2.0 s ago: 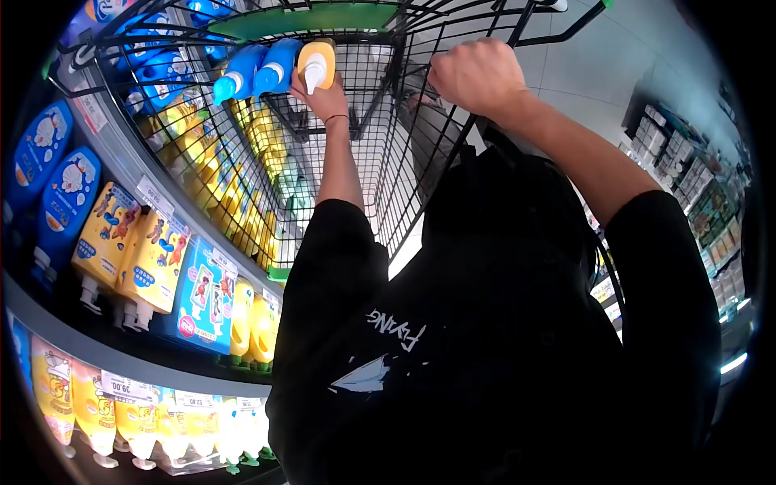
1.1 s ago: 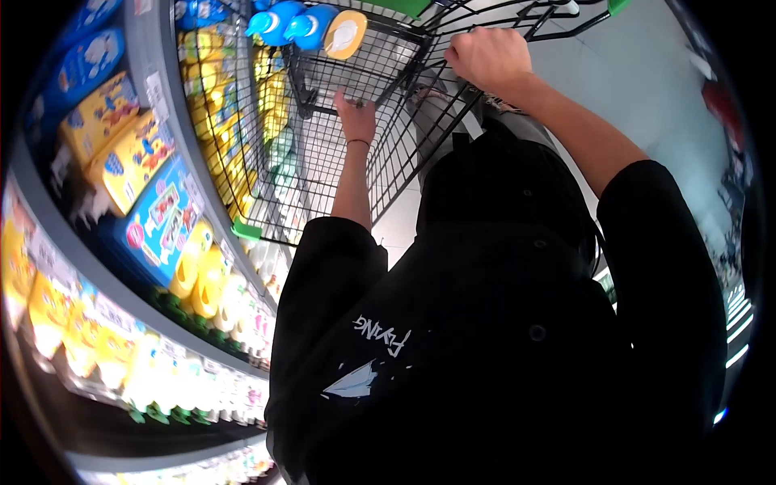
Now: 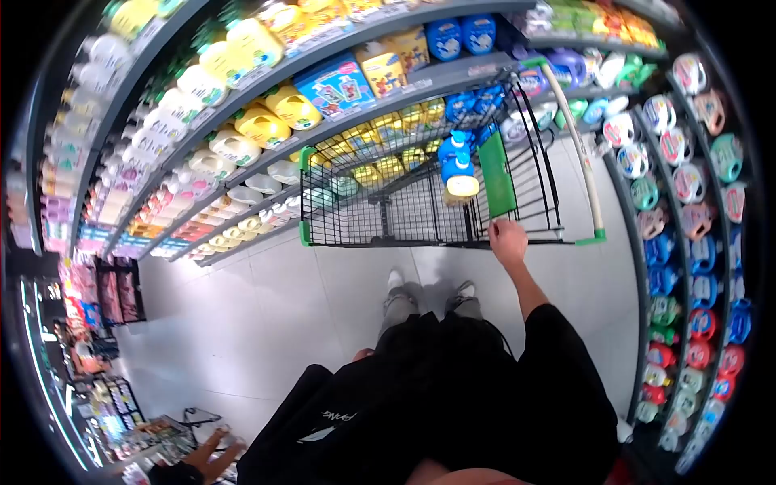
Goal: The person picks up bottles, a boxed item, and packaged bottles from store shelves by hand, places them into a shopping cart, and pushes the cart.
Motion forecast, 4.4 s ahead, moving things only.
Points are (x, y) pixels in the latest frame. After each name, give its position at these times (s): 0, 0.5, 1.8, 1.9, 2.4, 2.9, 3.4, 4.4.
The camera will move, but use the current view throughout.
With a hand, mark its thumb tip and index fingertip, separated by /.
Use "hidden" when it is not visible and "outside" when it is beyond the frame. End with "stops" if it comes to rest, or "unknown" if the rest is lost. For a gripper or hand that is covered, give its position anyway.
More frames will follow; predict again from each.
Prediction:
yellow pump bottle: (383, 69) (383, 69) (383, 69) (383, 69) (385, 73) (382, 77) (378, 173) (278, 313)
left hand: (376, 347)/(376, 346) (339, 324)/(344, 321) (341, 328)/(347, 328) (340, 319)/(345, 318) (340, 325)/(345, 325) (339, 308)/(342, 308) (330, 168)/(357, 167) (256, 327)/(272, 313)
right hand: (493, 225)/(498, 229) (429, 301)/(435, 303) (380, 61)/(388, 51) (371, 63)/(387, 59) (383, 71)/(386, 55) (389, 82)/(374, 61) (372, 94)/(363, 74) (238, 267)/(231, 300)

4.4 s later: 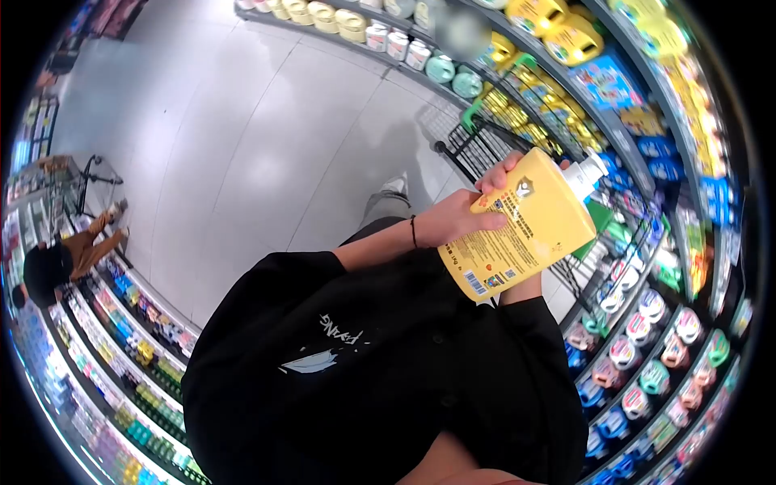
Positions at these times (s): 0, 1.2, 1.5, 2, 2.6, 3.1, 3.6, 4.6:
yellow pump bottle: (518, 226) (504, 373) (505, 375) (506, 376) (502, 375) (500, 381) (501, 375) (500, 373)
left hand: (502, 226)/(504, 215) (492, 381)/(486, 360) (491, 383)/(489, 359) (494, 380)/(492, 360) (490, 379)/(488, 358) (489, 384)/(487, 364) (486, 375)/(486, 358) (487, 375)/(485, 357)
right hand: (568, 165)/(512, 170) (538, 351)/(513, 369) (541, 355)/(515, 374) (536, 368)/(518, 368) (531, 371)/(510, 367) (528, 373)/(510, 372) (528, 373)/(510, 369) (527, 367)/(509, 364)

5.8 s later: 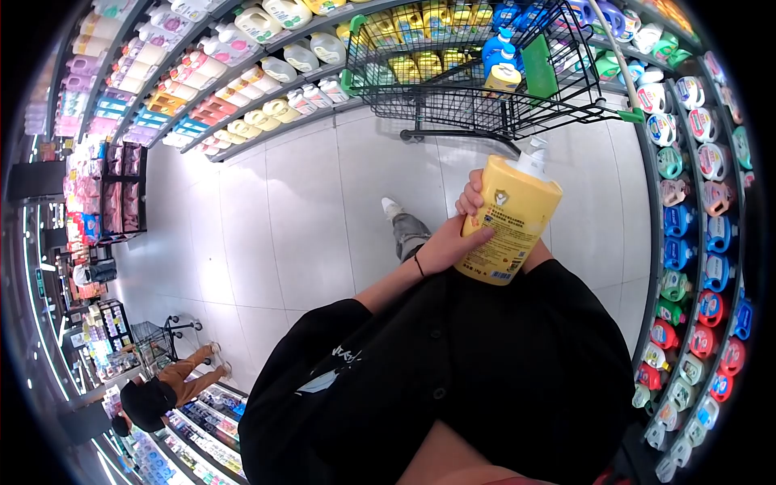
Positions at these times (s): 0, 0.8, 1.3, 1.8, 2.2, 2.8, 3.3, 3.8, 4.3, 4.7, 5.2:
yellow pump bottle: (509, 221) (534, 223) (538, 229) (507, 169) (463, 128) (437, 136) (424, 132) (405, 117) (412, 123) (418, 132) (415, 132)
left hand: (491, 232)/(486, 220) (517, 231)/(512, 223) (519, 229)/(515, 220) (489, 169)/(487, 166) (442, 129)/(444, 131) (416, 131)/(425, 137) (402, 127)/(419, 138) (384, 116)/(402, 127) (393, 122)/(412, 132) (399, 129)/(416, 141) (396, 126)/(411, 143)
right hand: (508, 174)/(481, 190) (543, 178)/(516, 188) (555, 182)/(528, 188) (522, 120)/(496, 129) (474, 79)/(448, 89) (464, 96)/(433, 94) (451, 97)/(425, 101) (428, 81)/(404, 89) (432, 85)/(410, 90) (445, 95)/(421, 99) (440, 97)/(418, 102)

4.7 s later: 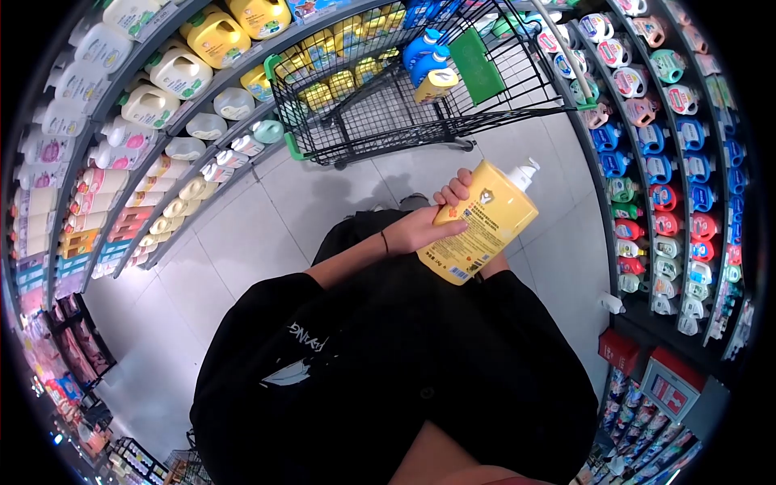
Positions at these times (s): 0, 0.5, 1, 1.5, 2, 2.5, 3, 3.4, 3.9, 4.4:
yellow pump bottle: (478, 223) (475, 225) (470, 216) (475, 223) (474, 216) (481, 220) (481, 202) (499, 168) (516, 64) (446, 49)
left hand: (462, 228)/(464, 224) (462, 228)/(462, 229) (454, 221)/(456, 217) (461, 227)/(462, 226) (457, 219)/(458, 217) (463, 219)/(461, 221) (456, 183)/(468, 202) (481, 136)/(484, 145) (523, 61)/(537, 77) (427, 88)/(449, 26)
right hand: (490, 175)/(470, 186) (483, 176)/(467, 189) (476, 165)/(458, 178) (485, 176)/(469, 186) (479, 166)/(460, 176) (490, 170)/(469, 179) (489, 156)/(464, 168) (504, 136)/(488, 133) (540, 43)/(552, 41) (517, 46)/(529, 36)

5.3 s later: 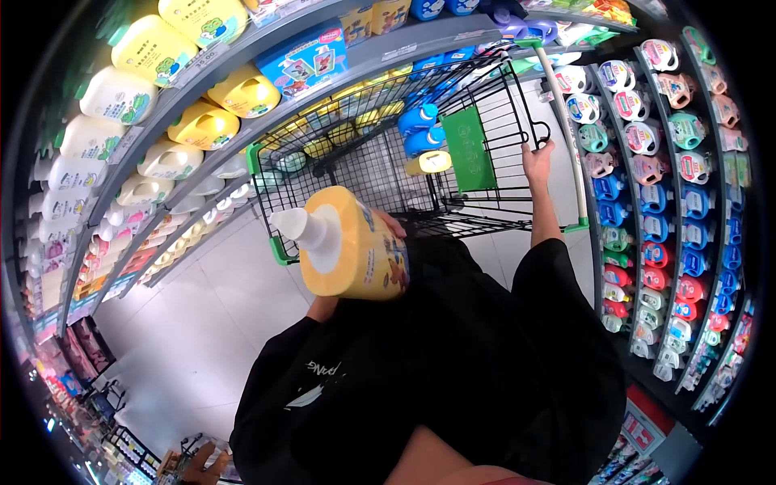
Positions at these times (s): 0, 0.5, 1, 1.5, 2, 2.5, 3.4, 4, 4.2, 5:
yellow pump bottle: (353, 246) (373, 231) (374, 229) (359, 239) (348, 249) (337, 253) (344, 244) (394, 230) (388, 224) (430, 246)
left hand: (341, 245)/(387, 221) (357, 229)/(399, 211) (360, 226)/(401, 212) (347, 229)/(388, 217) (335, 236)/(377, 225) (325, 236)/(367, 227) (340, 227)/(374, 225) (386, 209)/(418, 216) (391, 210)/(418, 215) (401, 136)/(392, 118)
right hand: (526, 142)/(543, 140) (514, 139)/(521, 139) (499, 145)/(507, 142) (450, 155)/(456, 155) (451, 156)/(454, 159) (477, 156)/(480, 163) (462, 175)/(475, 150) (421, 231)/(385, 186) (398, 208)/(386, 177) (452, 247)/(440, 219)

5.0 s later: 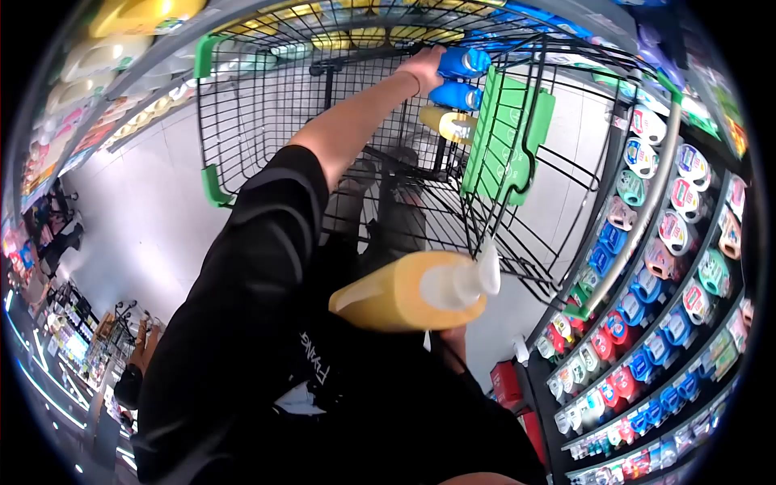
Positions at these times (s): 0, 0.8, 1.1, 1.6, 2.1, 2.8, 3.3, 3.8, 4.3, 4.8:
yellow pump bottle: (406, 292) (416, 249) (411, 242) (394, 244) (418, 264) (397, 250) (381, 238) (380, 228) (322, 237) (316, 251)
left hand: (443, 80)/(442, 51) (455, 75)/(460, 46) (436, 86)/(429, 56) (394, 158)/(396, 150) (446, 141)/(448, 111) (436, 133)/(443, 107) (419, 122)/(424, 94) (403, 179)/(403, 174) (311, 242)/(322, 186) (304, 259)/(295, 205)
right hand: (433, 320)/(439, 250) (443, 277)/(429, 222) (434, 264)/(424, 218) (413, 267)/(425, 213) (430, 297)/(452, 247) (407, 278)/(425, 234) (403, 243)/(413, 216) (421, 211)/(410, 198) (322, 222)/(334, 179) (300, 227)/(312, 185)

